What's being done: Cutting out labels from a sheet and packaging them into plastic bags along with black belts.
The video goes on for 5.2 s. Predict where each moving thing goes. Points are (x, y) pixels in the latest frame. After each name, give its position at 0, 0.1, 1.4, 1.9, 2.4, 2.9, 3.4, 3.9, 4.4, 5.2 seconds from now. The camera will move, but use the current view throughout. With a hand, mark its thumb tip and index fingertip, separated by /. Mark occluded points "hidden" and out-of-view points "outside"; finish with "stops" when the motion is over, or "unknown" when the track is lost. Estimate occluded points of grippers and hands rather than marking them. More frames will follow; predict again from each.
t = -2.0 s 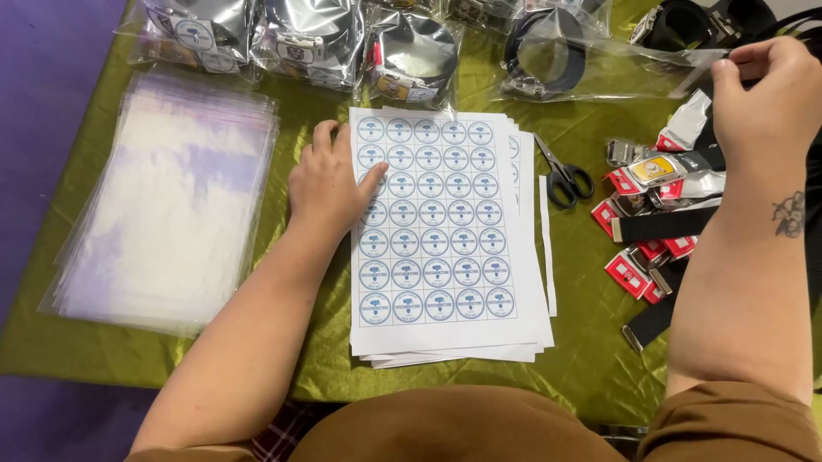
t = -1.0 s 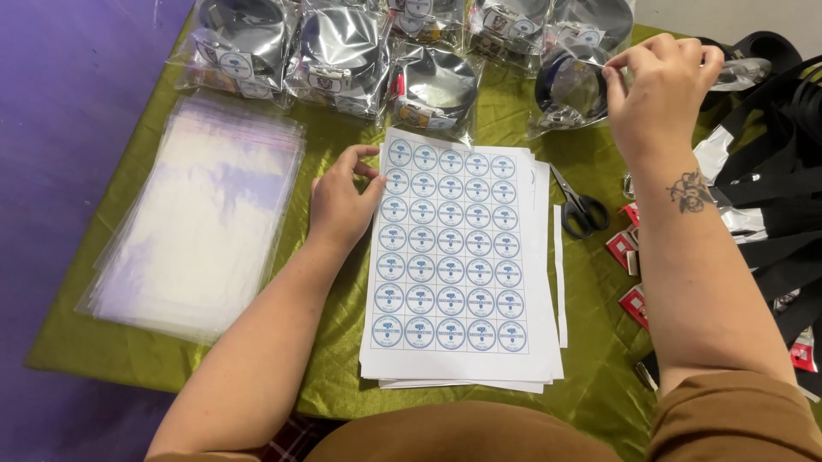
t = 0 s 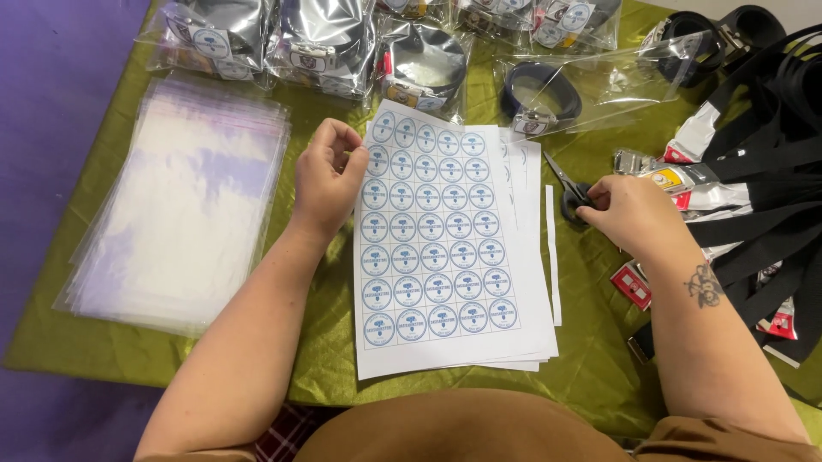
black-handled scissors: (570, 190) (579, 198) (547, 53) outside outside (545, 202) (496, 223) (448, 253) (462, 246) (483, 251)
sheet of round blue labels: (432, 239) (424, 240) (457, 129) (428, 88) (371, 92) (369, 58) (369, 57) (318, 69) (340, 81) (368, 94)
left hand: (361, 150)/(358, 154) (353, 147)/(351, 151) (329, 144)/(331, 81) (429, 204)/(432, 203) (414, 180)/(430, 202) (422, 138)/(423, 162) (423, 146)/(392, 190) (390, 172)/(389, 153) (411, 182)/(406, 177) (436, 194)/(415, 156)
right hand: (582, 211)/(593, 197) (597, 214)/(601, 205) (517, 89)/(541, 56) (539, 25)/outside outside (517, 203)/(526, 201) (480, 239)/(471, 231) (453, 278)/(411, 264) (464, 264)/(430, 250) (482, 270)/(451, 252)

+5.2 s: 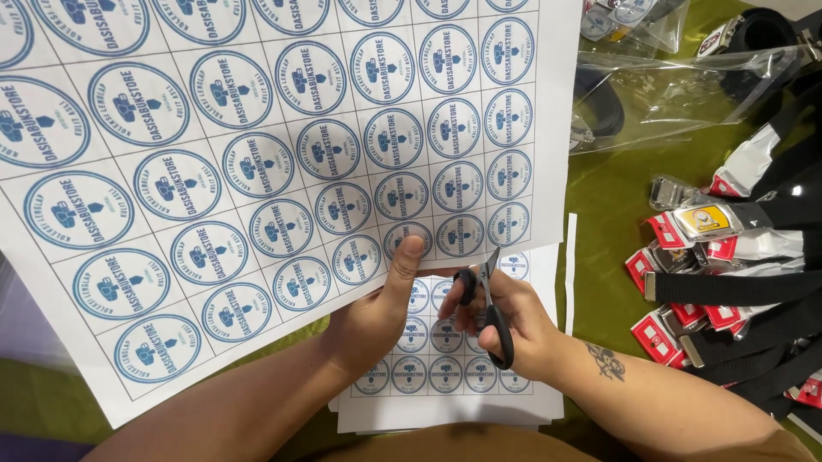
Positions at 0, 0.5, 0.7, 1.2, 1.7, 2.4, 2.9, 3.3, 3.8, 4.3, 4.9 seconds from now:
black-handled scissors: (487, 303) (492, 300) (493, 300) (491, 300) (515, 309) (511, 305) (531, 313) (524, 310) (509, 309) (509, 312) (496, 310)
sheet of round blue labels: (325, 149) (338, 150) (340, 150) (342, 156) (373, 182) (374, 185) (395, 202) (390, 202) (373, 213) (355, 205) (357, 211)
left hand: (422, 252)/(393, 207) (429, 245)/(428, 210) (430, 246)/(424, 203) (430, 250)/(423, 208) (458, 276)/(423, 226) (456, 275)/(428, 227) (474, 286)/(437, 246) (467, 282)/(428, 241) (454, 292)/(416, 253) (442, 287)/(433, 250) (440, 295)/(411, 246)
right hand: (486, 336)/(452, 299) (484, 327)/(468, 307) (484, 326)/(468, 311) (477, 324)/(468, 318) (501, 330)/(486, 320) (492, 319)/(488, 323) (512, 326)/(512, 326) (500, 311)/(506, 325) (492, 313)/(462, 279) (477, 301)/(467, 290) (474, 299)/(462, 293)

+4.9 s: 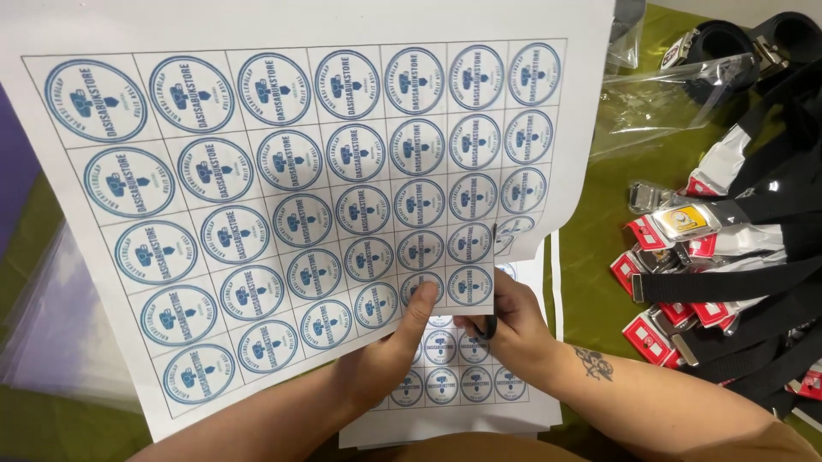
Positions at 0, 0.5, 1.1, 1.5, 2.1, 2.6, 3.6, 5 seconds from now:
black-handled scissors: (491, 321) (492, 319) (510, 229) (509, 288) (505, 293) (510, 293) (517, 283) (549, 183)
sheet of round blue labels: (361, 209) (368, 207) (381, 209) (382, 213) (379, 211) (391, 218) (401, 223) (411, 229)
left hand: (436, 301)/(412, 249) (441, 295)/(415, 244) (454, 306)/(409, 252) (454, 308)/(414, 251) (449, 301)/(414, 254) (458, 312)/(416, 250) (440, 320)/(450, 277) (464, 315)/(427, 254)
right hand: (470, 308)/(459, 301) (465, 297)/(450, 259) (466, 288)/(458, 248) (476, 286)/(462, 252) (486, 292)/(466, 264) (474, 284)/(465, 244) (493, 275)/(477, 241) (496, 261)/(488, 227)

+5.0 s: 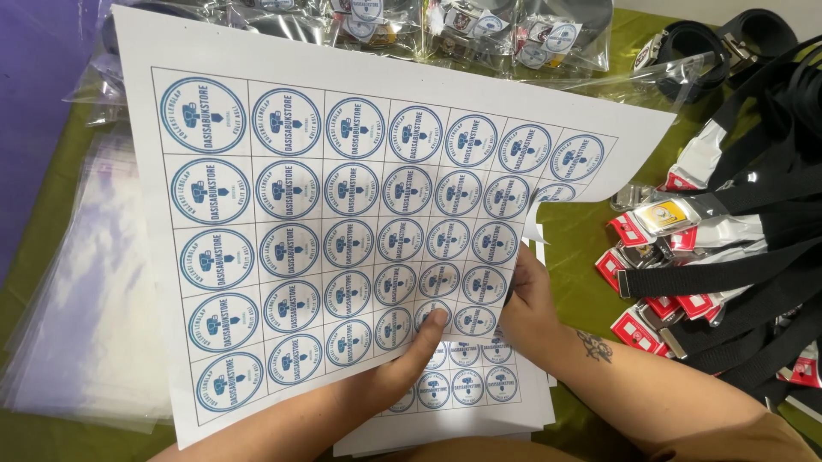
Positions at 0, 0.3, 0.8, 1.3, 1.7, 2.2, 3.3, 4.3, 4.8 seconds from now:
black-handled scissors: (533, 199) (531, 196) (535, 190) (536, 182) (519, 262) (497, 189) (477, 266) stops
sheet of round blue labels: (398, 240) (398, 239) (402, 243) (402, 241) (405, 243) (368, 274) (370, 292) (372, 308) (372, 306)
left hand: (449, 327)/(413, 266) (443, 333)/(417, 272) (455, 333)/(418, 274) (452, 332)/(415, 274) (453, 329)/(420, 273) (489, 413)/(471, 357) (391, 169)/(377, 180) (404, 191)/(393, 190) (405, 190)/(394, 190)
right hand: (481, 273)/(474, 240) (485, 273)/(474, 240) (480, 267)/(475, 238) (485, 259)/(479, 236) (488, 253)/(481, 219) (475, 255)/(461, 234) (450, 268)/(443, 266) (454, 277)/(434, 246) (457, 274)/(435, 249)

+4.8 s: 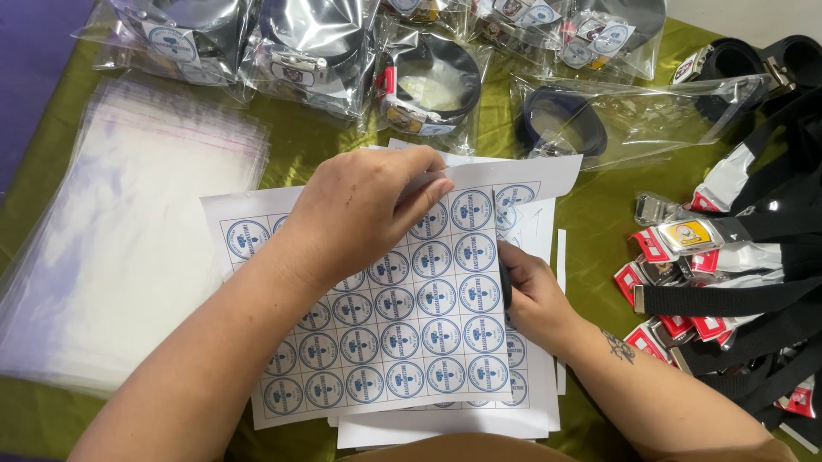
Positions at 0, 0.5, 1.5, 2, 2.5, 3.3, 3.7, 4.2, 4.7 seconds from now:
black-handled scissors: (505, 273) (510, 275) (496, 273) (495, 278) (493, 273) (493, 274) (497, 251) (565, 222) (560, 230)
sheet of round blue labels: (389, 300) (384, 317) (386, 333) (382, 339) (382, 338) (382, 337) (375, 342) stops
strip of five blue labels: hidden hidden hidden hidden hidden hidden (501, 152) (461, 266) (502, 223)
left hand: (446, 186)/(432, 185) (457, 205)/(443, 203) (470, 209)/(499, 198) (467, 223)/(506, 208) (467, 222)/(508, 205) (469, 225)/(511, 205) (467, 178)/(476, 133) (378, 216)/(390, 195) (382, 242)/(374, 194)
right hand: (481, 275)/(459, 247) (484, 277)/(464, 245) (481, 279)/(476, 284) (477, 283)/(488, 291) (484, 280)/(498, 290) (480, 278)/(501, 289) (478, 268)/(485, 276) (528, 220)/(527, 224) (505, 233)/(533, 224)

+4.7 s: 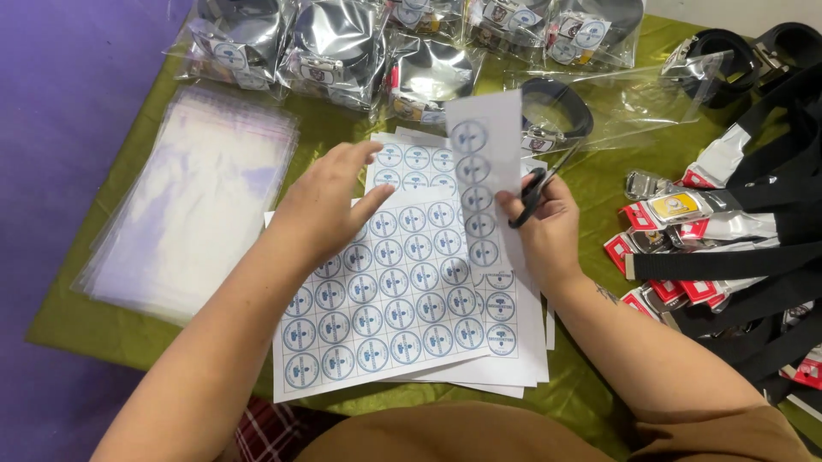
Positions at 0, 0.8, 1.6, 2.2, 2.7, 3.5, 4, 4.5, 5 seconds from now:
black-handled scissors: (538, 190) (566, 176) (586, 167) (587, 167) (623, 157) (537, 197) (485, 232) (456, 252) (455, 251)
sheet of round blue labels: (379, 287) (381, 283) (415, 259) (413, 246) (436, 249) stops
strip of five blue labels: (488, 186) (517, 161) (546, 146) (547, 144) (573, 130) (424, 181) (376, 193) (369, 200) (367, 209)
left hand: (381, 195)/(377, 159) (337, 219)/(339, 199) (477, 200)/(503, 201) (338, 179)/(323, 141) (440, 184)/(430, 157) (449, 211)/(449, 222) (423, 194)/(446, 212) (421, 199)/(433, 203) (428, 208)/(438, 224)
right hand: (490, 194)/(515, 187) (525, 175)/(549, 172) (543, 163)/(565, 163) (552, 160)/(574, 159) (574, 144)/(595, 147) (490, 205)/(509, 195) (478, 256)/(457, 242) (448, 272)/(432, 268) (445, 270)/(431, 264)

